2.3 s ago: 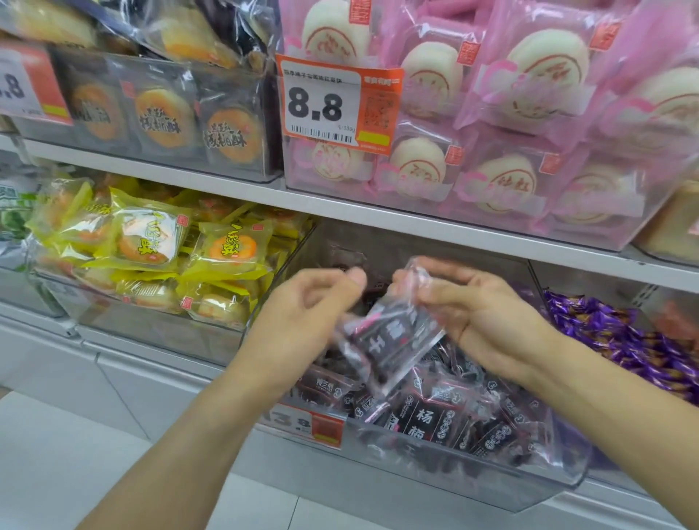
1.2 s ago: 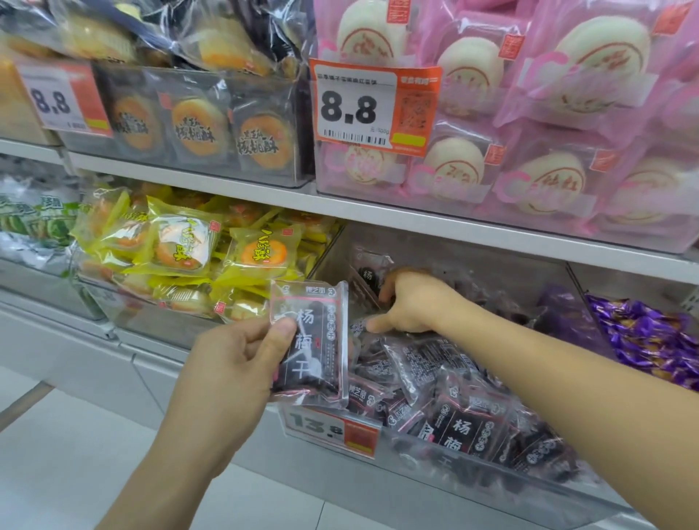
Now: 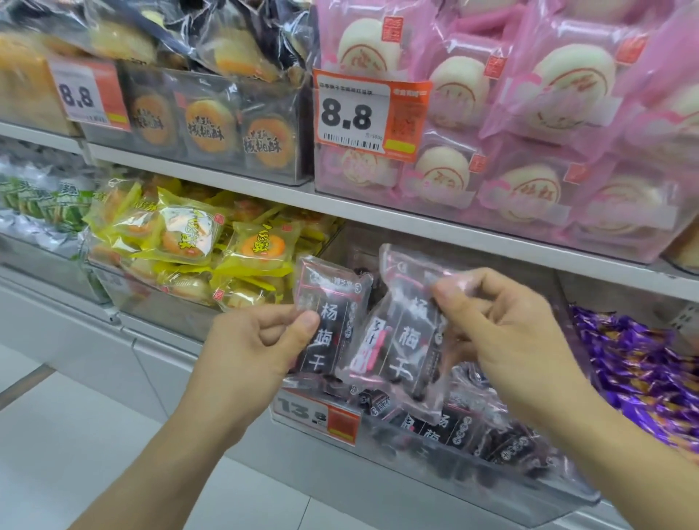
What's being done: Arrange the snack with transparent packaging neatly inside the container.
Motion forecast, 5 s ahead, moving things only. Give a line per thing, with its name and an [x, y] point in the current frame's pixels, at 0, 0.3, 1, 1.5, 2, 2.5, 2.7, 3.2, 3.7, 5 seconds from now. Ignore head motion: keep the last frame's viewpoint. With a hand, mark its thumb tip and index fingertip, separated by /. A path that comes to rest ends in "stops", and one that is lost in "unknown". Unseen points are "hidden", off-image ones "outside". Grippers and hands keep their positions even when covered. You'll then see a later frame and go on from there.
clear packet of dried bayberry with black label: [404, 333] [362, 348] [315, 349] [318, 346] [316, 347] [329, 332] [343, 327] [384, 279] [381, 272] [368, 284]
left hand: [317, 317]/[316, 305] [318, 288]/[351, 332] [312, 320]/[305, 340] [315, 318]/[298, 327] [317, 321]/[295, 329] [325, 311]/[321, 315] [338, 310]/[330, 293] [362, 358]/[343, 293] [390, 343]/[357, 341] [391, 399]/[369, 327]
right hand: [441, 289]/[438, 308] [385, 302]/[391, 324] [359, 296]/[353, 288] [369, 297]/[373, 277] [372, 284]/[378, 279] [373, 250]/[385, 268] [355, 294]/[345, 272] [376, 272]/[392, 267] [369, 269]/[395, 263] [357, 273]/[377, 266]

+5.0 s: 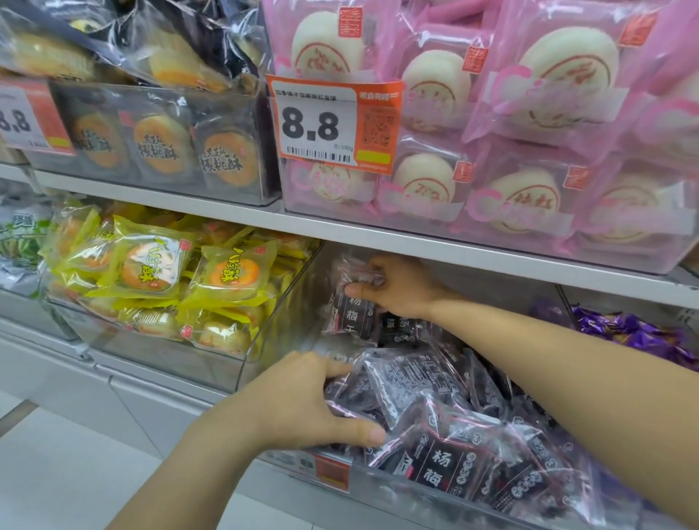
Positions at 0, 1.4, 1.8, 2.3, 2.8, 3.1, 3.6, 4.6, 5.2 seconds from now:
clear packet of dried bayberry with black label: [356, 301] [344, 310] [342, 290] [349, 313] [342, 323] [337, 317] [336, 325] [348, 321] [342, 325]
clear packet of dried bayberry with black label: hidden hidden hidden hidden hidden hidden hidden [332, 384] [298, 362]
left hand: [384, 441]/[358, 351] [403, 442]/[379, 376] [384, 438]/[370, 379] [387, 434]/[370, 358] [387, 431]/[367, 346] [386, 429]/[367, 347] [379, 433]/[360, 355] [342, 367]/[319, 313] [306, 374]/[321, 359]
right hand: [343, 292]/[365, 280] [355, 283]/[370, 283] [352, 260]/[360, 269] [357, 290]/[373, 274] [338, 317]/[357, 293] [333, 302]/[358, 288] [361, 338]/[365, 333] [354, 301]/[357, 302] [335, 344]/[317, 325]

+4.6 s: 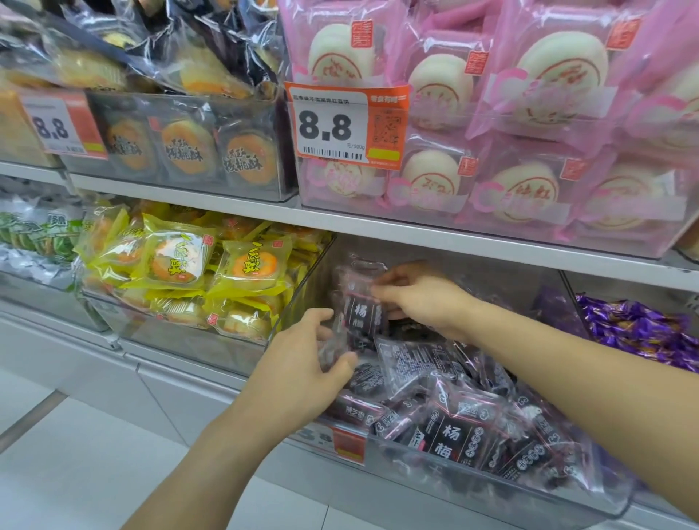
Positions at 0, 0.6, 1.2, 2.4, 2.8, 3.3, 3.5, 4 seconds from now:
clear packet of dried bayberry with black label: [347, 366] [318, 343] [273, 326] [315, 312] [317, 307] hidden hidden hidden
clear packet of dried bayberry with black label: hidden hidden [347, 367] [346, 351] [341, 348] [391, 311] [386, 288] [360, 315]
left hand: [356, 350]/[334, 302] [326, 352]/[339, 340] [269, 317]/[283, 316] [344, 338]/[344, 342] [332, 355]/[347, 334] [360, 353]/[333, 305] [372, 356]/[356, 328] [374, 359]/[357, 370]
right hand: [366, 290]/[369, 291] [352, 326]/[334, 311] [331, 380]/[345, 316] [333, 306]/[336, 293] [331, 311]/[340, 281] [406, 294]/[403, 299] [387, 265]/[391, 263] [357, 329]/[360, 282]

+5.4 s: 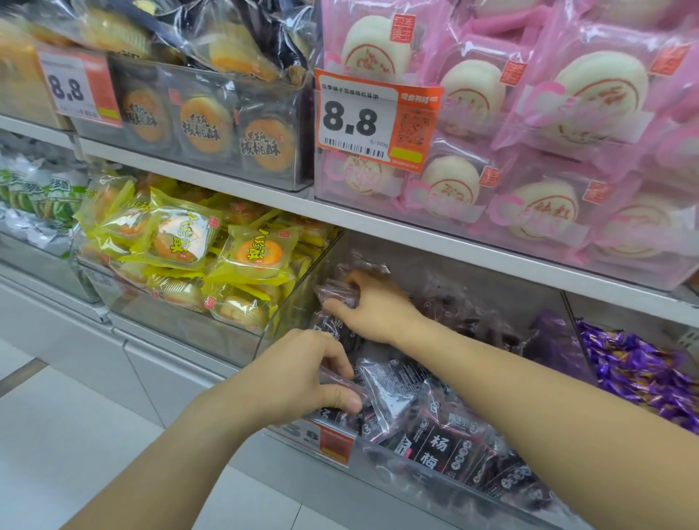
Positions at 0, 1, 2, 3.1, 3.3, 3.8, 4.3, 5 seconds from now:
clear packet of dried bayberry with black label: hidden hidden [325, 319] [353, 340] [349, 352] [341, 366] [330, 348] [258, 349]
left hand: [368, 404]/[354, 371] [310, 371]/[302, 351] [275, 299]/[277, 279] [318, 310]/[336, 318] [335, 326]/[316, 304] [324, 338]/[336, 321] [317, 322]/[326, 315] [273, 319]/[256, 312]
right hand: [324, 303]/[343, 289] [331, 303]/[339, 301] [311, 325]/[334, 305] [324, 376]/[353, 316] [362, 348]/[351, 324] [364, 368]/[363, 351] [344, 336]/[345, 313] [338, 369]/[336, 347]

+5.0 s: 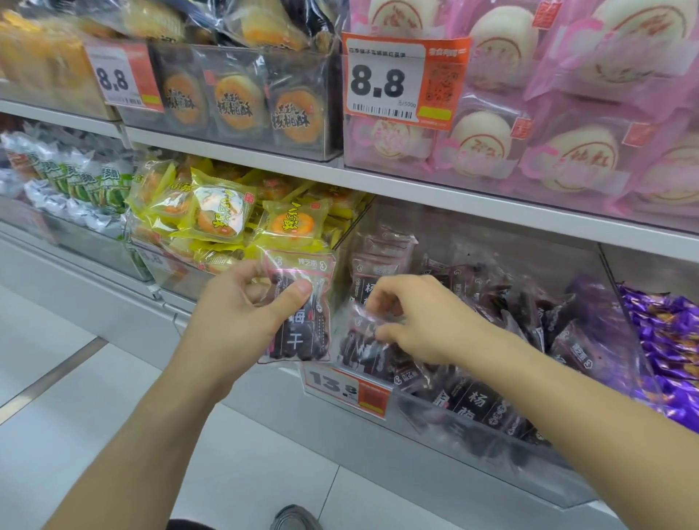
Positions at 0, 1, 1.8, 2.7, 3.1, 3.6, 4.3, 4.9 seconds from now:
clear packet of dried bayberry with black label: [298, 309] [307, 313] [294, 294] [303, 275] hidden hidden hidden hidden
clear packet of dried bayberry with black label: [366, 342] [363, 338] [394, 300] [337, 296] [304, 296] [328, 306] [392, 302] [388, 302]
left hand: [311, 280]/[295, 276] [320, 289]/[305, 284] [309, 269]/[293, 262] [347, 259]/[337, 259] [312, 249]/[305, 259] [334, 259]/[327, 270] [402, 281]/[394, 267] [396, 331]/[383, 281]
right hand: [372, 331]/[369, 311] [343, 296]/[385, 300] [418, 299]/[403, 270] [361, 292]/[367, 269] [367, 359]/[364, 321] [428, 391]/[399, 365] [399, 273]/[412, 284] [393, 303]/[399, 286]

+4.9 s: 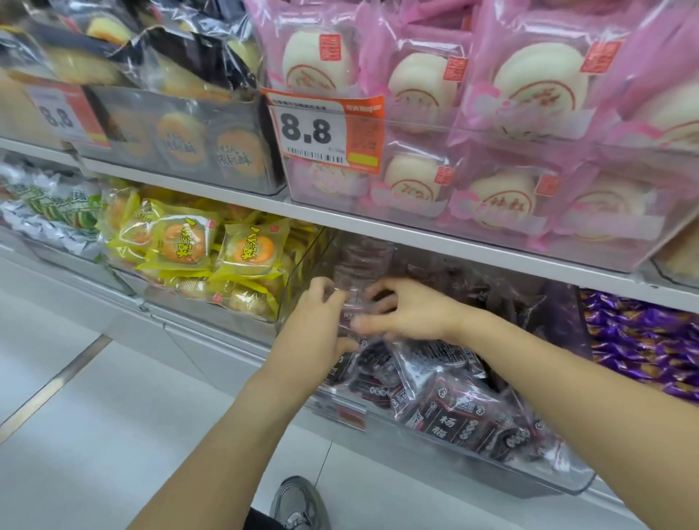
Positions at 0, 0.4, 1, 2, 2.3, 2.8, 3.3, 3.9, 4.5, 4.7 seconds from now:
clear packet of dried bayberry with black label: [349, 317] [335, 345] [346, 339] hidden hidden hidden hidden hidden hidden hidden
clear packet of dried bayberry with black label: hidden hidden [423, 362] [371, 339] [339, 388] [302, 365] [309, 359] [304, 349] [306, 334] hidden
clear packet of dried bayberry with black label: hidden hidden hidden hidden hidden [380, 359] [400, 360] [392, 356] [337, 351] [337, 321]
left hand: [358, 343]/[346, 295] [329, 350]/[340, 312] [346, 324]/[347, 307] [348, 350]/[350, 339] [330, 357]/[354, 354] [299, 341]/[292, 343] [316, 358]/[292, 335] [315, 338]/[300, 319] [326, 352]/[327, 306] [325, 322]/[331, 276]
right hand: [348, 324]/[362, 298] [347, 332]/[370, 314] [404, 420]/[404, 341] [389, 335]/[400, 314] [359, 355]/[344, 312] [375, 385]/[390, 328] [400, 337]/[399, 344] [420, 292]/[410, 309] [342, 360]/[342, 281] [344, 334]/[348, 253]

